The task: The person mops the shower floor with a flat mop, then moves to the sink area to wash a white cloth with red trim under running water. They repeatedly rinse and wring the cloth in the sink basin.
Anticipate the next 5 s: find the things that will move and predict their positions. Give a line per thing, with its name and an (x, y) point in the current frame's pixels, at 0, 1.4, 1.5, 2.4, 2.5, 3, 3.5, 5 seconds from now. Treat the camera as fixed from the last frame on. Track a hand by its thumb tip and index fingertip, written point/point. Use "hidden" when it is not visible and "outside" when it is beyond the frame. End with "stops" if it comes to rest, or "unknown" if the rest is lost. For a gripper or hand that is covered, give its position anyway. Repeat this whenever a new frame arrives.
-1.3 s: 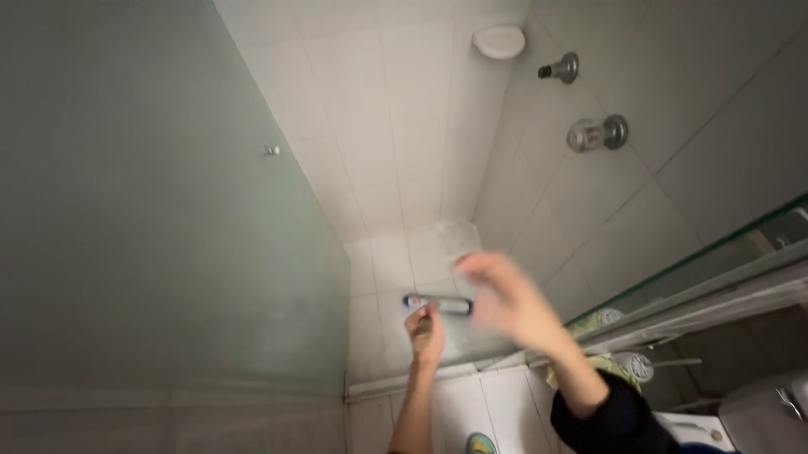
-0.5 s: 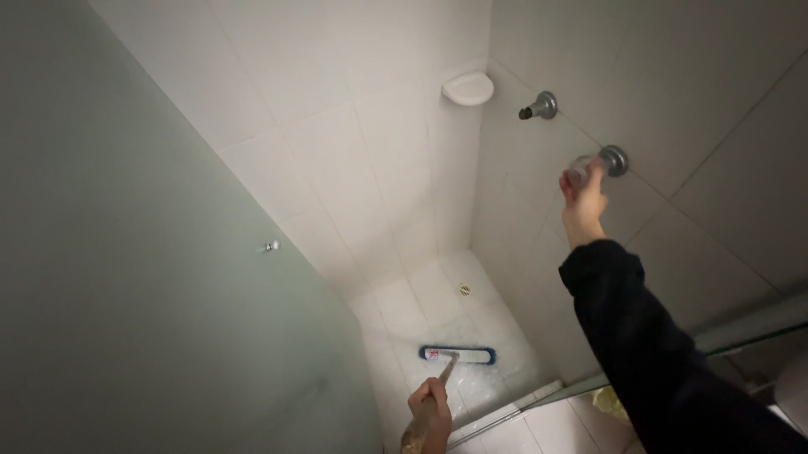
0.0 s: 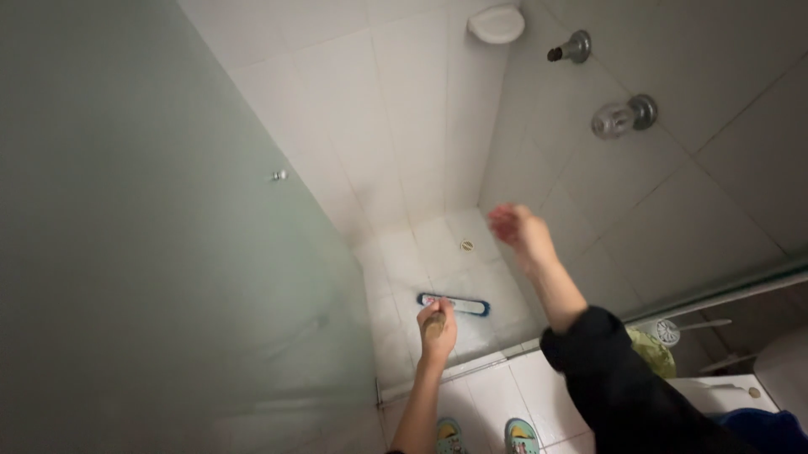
blue and white flat mop with wooden handle: (443, 311) (475, 328) (477, 328) (445, 395) (437, 386) (453, 385) (442, 402) (455, 330)
left hand: (442, 300)/(449, 318) (522, 333)/(513, 358) (523, 329)/(513, 353) (489, 368)/(498, 395) (476, 368)/(485, 387) (507, 353)/(510, 368) (491, 381)/(500, 400) (502, 335)/(490, 361)
right hand: (511, 208)/(494, 210) (564, 391)/(577, 419) (574, 381)/(588, 418) outside outside outside outside (547, 405)/(554, 432)

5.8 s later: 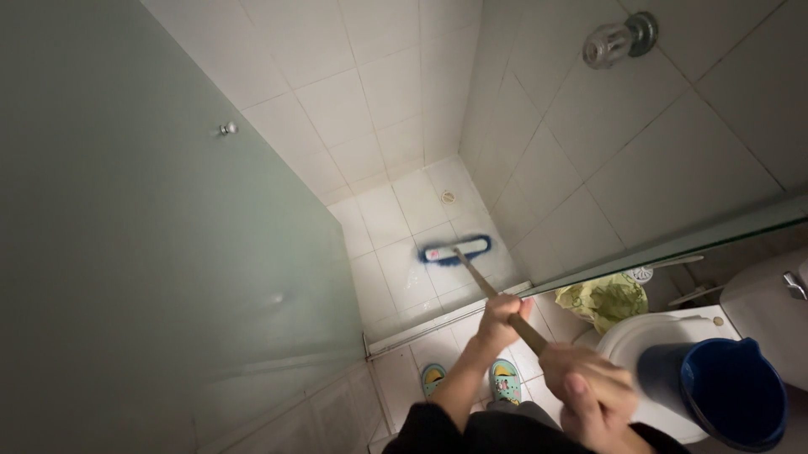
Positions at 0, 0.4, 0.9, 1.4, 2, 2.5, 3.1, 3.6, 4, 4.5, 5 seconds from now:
blue and white flat mop with wooden handle: (487, 289) (491, 285) (520, 339) (496, 274) (545, 345) (545, 327) (545, 380) (505, 416) (484, 403) (492, 401) (492, 399)
left hand: (528, 299)/(518, 322) (530, 292)/(509, 309) (577, 335)/(558, 359) (524, 263)/(518, 286) (553, 301)/(549, 330) (549, 308)/(539, 335) (555, 346)/(538, 373) (533, 384)/(517, 408) (514, 380)/(500, 405) (519, 379)/(505, 402) (518, 376)/(504, 399)
right hand: (575, 382)/(570, 406) (577, 378)/(570, 403) (676, 425)/outside (548, 326)/(551, 360) (643, 374)/(657, 427) (634, 420)/(621, 436) outside outside outside outside outside

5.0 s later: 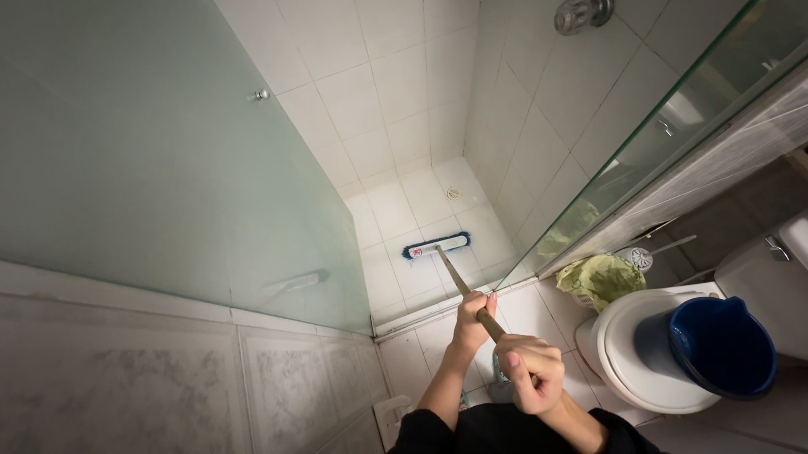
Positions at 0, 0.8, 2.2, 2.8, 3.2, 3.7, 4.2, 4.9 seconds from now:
blue and white flat mop with wooden handle: (462, 288) (467, 284) (491, 126) (584, 97) (609, 119) (616, 111) (603, 97) (616, 89)
left hand: (493, 295)/(481, 316) (497, 291)/(485, 314) (490, 145)/(487, 138) (592, 118)/(574, 110) (608, 135)/(602, 127) (616, 138)/(608, 105) (598, 133)/(589, 100) (500, 195)/(504, 192)
right hand: (512, 355)/(518, 380) (515, 346)/(523, 374) (616, 211)/(598, 216) (614, 216)/(604, 227) (631, 216)/(622, 226) (638, 221)/(626, 234) (642, 224)/(630, 234) (629, 226)/(624, 224)

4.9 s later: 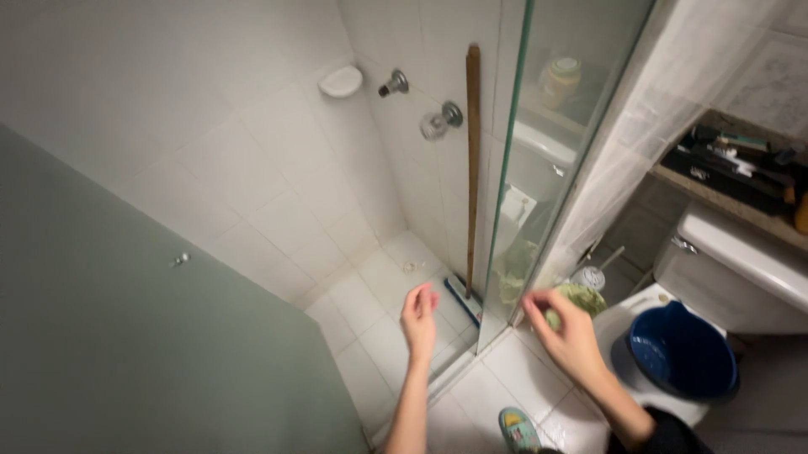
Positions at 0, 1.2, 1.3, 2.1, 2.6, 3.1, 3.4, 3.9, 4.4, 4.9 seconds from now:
left hand: (426, 292)/(430, 287) outside outside outside outside outside outside outside outside outside
right hand: (528, 307)/(524, 305) outside outside outside outside outside outside outside outside outside

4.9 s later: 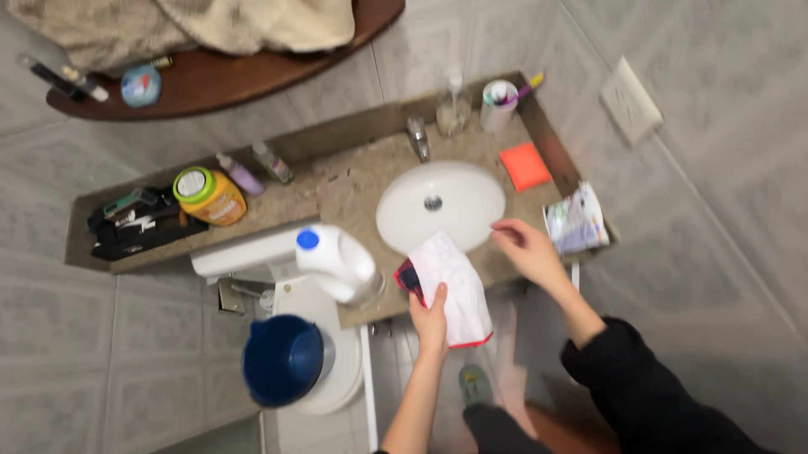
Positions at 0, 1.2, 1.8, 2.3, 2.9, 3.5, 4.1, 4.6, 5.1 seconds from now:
white cloth with red trim: (448, 288) (430, 176) (425, 164) (423, 174) (430, 169) (425, 157) (416, 164) (422, 174) (408, 177)
left hand: (450, 281)/(431, 278) (435, 198)/(423, 211) (420, 191)/(415, 192) (408, 215)/(396, 217) (426, 187)/(423, 198) (426, 174)/(415, 197) (426, 195)/(411, 209) (424, 205)/(414, 213) (445, 215)/(433, 213)
right hand: (494, 235)/(493, 225) (415, 130)/(410, 128) (426, 165)/(428, 180) (441, 177)/(442, 181) (438, 180)/(443, 181) (437, 175)/(438, 184) (426, 143)/(424, 134) (416, 128)/(408, 123) (410, 147)/(420, 121)

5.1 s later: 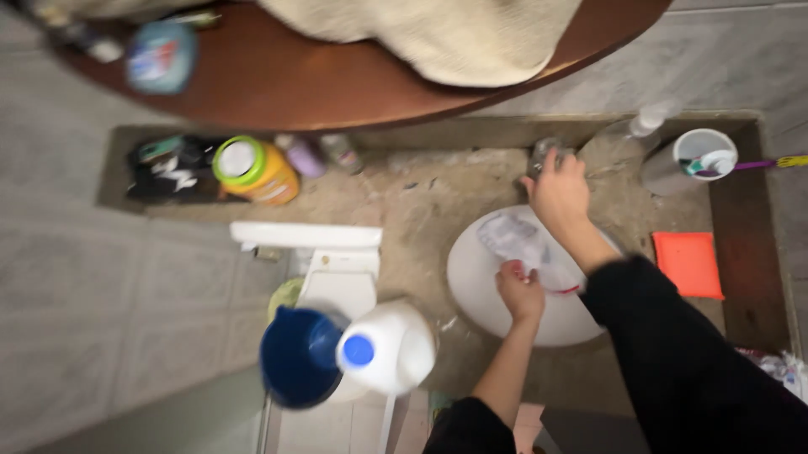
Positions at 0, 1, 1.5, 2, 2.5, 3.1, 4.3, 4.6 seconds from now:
white plastic bleach jug: (389, 348) (392, 310) (453, 363) (562, 360) (563, 357) (567, 358) (618, 335) (614, 332)
blue screw cap: (359, 349) (364, 323) (436, 426) (610, 387) (622, 375) (646, 382) (447, 249) (446, 246)
left hand: (534, 274)/(520, 266) (509, 345)/(508, 333) (441, 368)/(453, 339) (589, 359)/(597, 314) (598, 341)/(606, 310) (625, 349)/(598, 312) (464, 249)/(458, 233) (463, 248)/(457, 232)
right hand: (525, 182)/(556, 153) (405, 366)/(409, 343) (460, 371)/(460, 359) (586, 350)/(592, 357) (585, 346)/(593, 349) (595, 352)/(604, 361) (592, 292)/(607, 313) (590, 288)/(606, 309)

